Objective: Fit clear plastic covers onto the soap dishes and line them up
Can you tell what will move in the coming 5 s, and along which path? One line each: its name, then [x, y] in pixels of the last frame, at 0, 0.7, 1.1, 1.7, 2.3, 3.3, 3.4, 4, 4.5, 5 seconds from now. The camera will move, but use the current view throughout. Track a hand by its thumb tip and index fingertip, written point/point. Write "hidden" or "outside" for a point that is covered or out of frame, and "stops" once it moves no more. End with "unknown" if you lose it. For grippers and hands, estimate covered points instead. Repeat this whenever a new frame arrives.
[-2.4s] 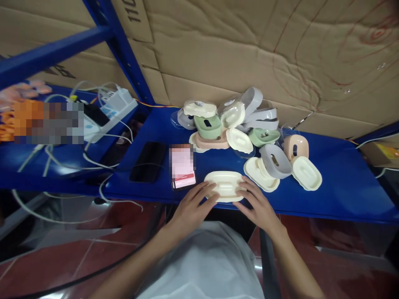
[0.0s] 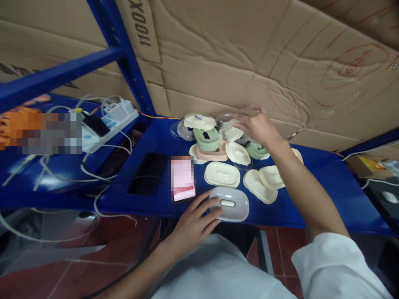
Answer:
cream soap dish base: [222, 174] [222, 174] [222, 174] [222, 174] [222, 174] [222, 174] [222, 174] [227, 191] [226, 194] [226, 194]
grey soap dish: [229, 203] [231, 204] [233, 205] [233, 204] [231, 205] [325, 187] [346, 188] [332, 191] stops
clear plastic cover: [228, 120] [233, 198] [234, 202] [234, 201] [233, 202] [330, 189] [350, 189] [334, 189] stops
clear plastic cover: hidden [243, 163] [243, 163] [243, 163] [243, 163] [243, 163] [243, 163] [243, 163] [245, 162] [253, 170]
left hand: [217, 218]/[223, 213] [217, 216]/[222, 198] [218, 217]/[223, 203] [218, 217]/[219, 198] [218, 216]/[221, 196] [230, 210]/[237, 193] [229, 205]/[232, 189] [220, 208]/[230, 204] stops
right hand: [234, 124]/[231, 116] [235, 220]/[232, 214] [237, 224]/[233, 219] [241, 221]/[233, 215] [239, 220]/[235, 207] [306, 202]/[346, 196] [323, 196]/[361, 195] [258, 195]/[255, 182] [251, 171]/[248, 170] [276, 174]/[269, 169]

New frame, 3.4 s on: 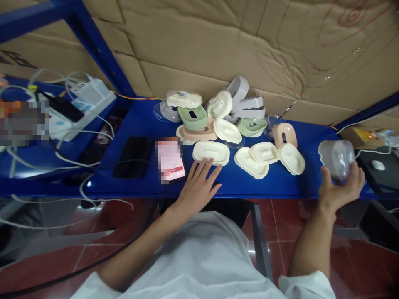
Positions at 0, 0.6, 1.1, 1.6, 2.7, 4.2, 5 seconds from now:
cream soap dish base: [211, 153] [216, 169] [215, 172] [215, 172] [216, 171] hidden hidden
grey soap dish: [335, 158] [321, 160] stops
pink soap dish: [199, 133] [199, 133] [199, 133] [199, 133] [215, 144] [218, 173] [218, 170]
clear plastic cover: [339, 158] [323, 158] stops
clear plastic cover: [234, 141] [234, 141] [234, 139] [243, 146] hidden [231, 175] [218, 168]
left hand: [219, 182]/[222, 167] [210, 186]/[220, 181] [209, 188]/[220, 183] [208, 186]/[219, 182] [205, 187]/[211, 178] [212, 189]/[220, 175] [208, 186]/[209, 169]
right hand: [313, 168]/[350, 163] [249, 171]/[245, 159] [240, 148]/[238, 148] [265, 148]/[259, 144] [227, 158]/[221, 152] [250, 160]/[243, 153] [223, 186]/[221, 166]

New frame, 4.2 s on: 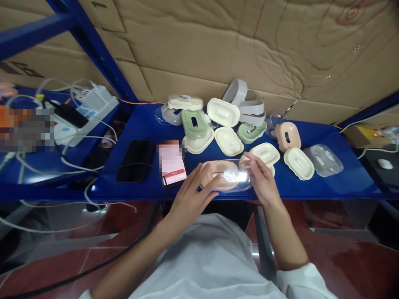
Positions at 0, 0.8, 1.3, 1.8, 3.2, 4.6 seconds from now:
cream soap dish base: [257, 167] [257, 167] [257, 167] [258, 170] [222, 171] hidden
pink soap dish: [219, 175] [219, 172] [331, 147] hidden [310, 133] [310, 133]
pink soap dish: [287, 136] [287, 136] [287, 136] [287, 136] [263, 133] [223, 172]
clear plastic cover: [233, 176] [219, 170] [336, 148] hidden [312, 132] [312, 132]
clear plastic cover: [274, 126] [274, 126] [274, 126] [274, 126] [274, 126] [286, 127]
left hand: [213, 191]/[221, 177] [210, 188]/[210, 171] [224, 196]/[233, 181] [250, 190]/[255, 176] [215, 184]/[215, 163] [215, 186]/[220, 172]
right hand: [252, 161]/[244, 154] [225, 188]/[222, 167] [312, 160]/[350, 150] unknown

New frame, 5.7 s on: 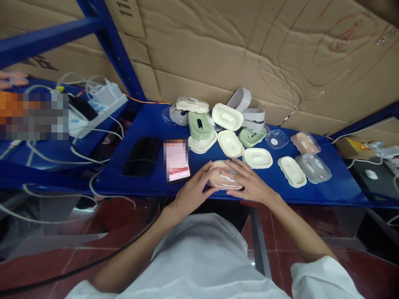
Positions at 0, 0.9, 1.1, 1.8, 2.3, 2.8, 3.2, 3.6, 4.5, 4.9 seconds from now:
cream soap dish base: [231, 144] [231, 144] [231, 144] [221, 165] [219, 167] [221, 171] [222, 169] [224, 179] [216, 173] [214, 175]
pink soap dish: [224, 176] [315, 170] [328, 169] stops
grey soap dish: [253, 115] [253, 115] [253, 115] [253, 115] [253, 115] [253, 115] [254, 116] [262, 122] [238, 172] [240, 182]
clear plastic cover: [226, 174] [317, 168] [329, 168] stops
clear plastic cover: hidden hidden hidden hidden [226, 132] [222, 144] [220, 148] stops
left hand: [215, 187]/[219, 169] [215, 184]/[219, 176] [219, 182]/[222, 175] [225, 185]/[236, 176] [211, 185]/[224, 178] [214, 185]/[223, 182] [211, 186]/[225, 180] [219, 195]/[223, 193] [215, 186]/[219, 182] [218, 172]/[218, 171]

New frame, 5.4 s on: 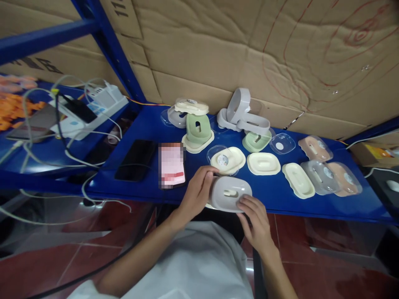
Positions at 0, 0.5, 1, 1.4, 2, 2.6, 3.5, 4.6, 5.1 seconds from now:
grey soap dish: [231, 194] [215, 191] [214, 191] [220, 190] [219, 188] [220, 187] [220, 196] [274, 169] [345, 147]
clear plastic cover: [220, 158] [220, 158] [220, 158] [220, 158] [220, 158] [220, 154] [221, 194] [280, 171] [349, 145]
left hand: [212, 174]/[220, 172] [214, 209]/[216, 187] [211, 212]/[214, 192] [211, 210]/[219, 192] [214, 205]/[220, 190] [216, 204]/[219, 185] [215, 211]/[215, 176] [212, 206]/[214, 176] [210, 198]/[217, 191]
right hand: [239, 214]/[236, 206] [229, 209]/[220, 199] [225, 208]/[216, 199] [231, 205]/[222, 197] [231, 176]/[227, 166] [224, 163]/[228, 152] [223, 215]/[216, 192] [272, 183]/[287, 164] [335, 149]/[352, 146]

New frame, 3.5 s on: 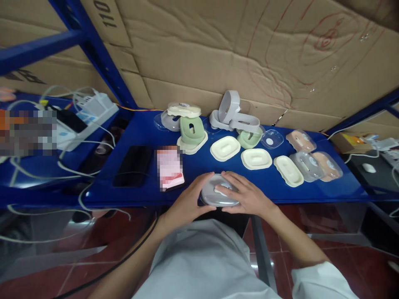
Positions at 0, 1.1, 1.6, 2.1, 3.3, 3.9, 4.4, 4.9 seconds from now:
cream soap dish base: [225, 149] [225, 149] [225, 149] [225, 149] [222, 187] [227, 189] [240, 181] [240, 181]
cream soap dish base: [256, 159] [256, 159] [256, 159] [256, 159] [243, 164] [235, 170] [245, 171] [251, 168]
grey soap dish: [219, 192] [266, 161] [325, 137] [315, 139] [323, 144] stops
clear plastic cover: [219, 189] [269, 162] [327, 136] [316, 137] [325, 142] stops
left hand: [215, 207]/[213, 174] [212, 203]/[212, 174] [210, 195]/[216, 188] [210, 194]/[216, 188] [210, 195]/[214, 195] [216, 182]/[220, 174] [201, 153]/[201, 139] [192, 151]/[195, 147]
right hand: [223, 210]/[215, 188] [265, 175]/[275, 156] [317, 140]/[330, 136] [317, 127]/[323, 129] [247, 179]/[249, 173] [237, 189]/[237, 170] [249, 181]/[254, 177] [257, 179]/[258, 172]

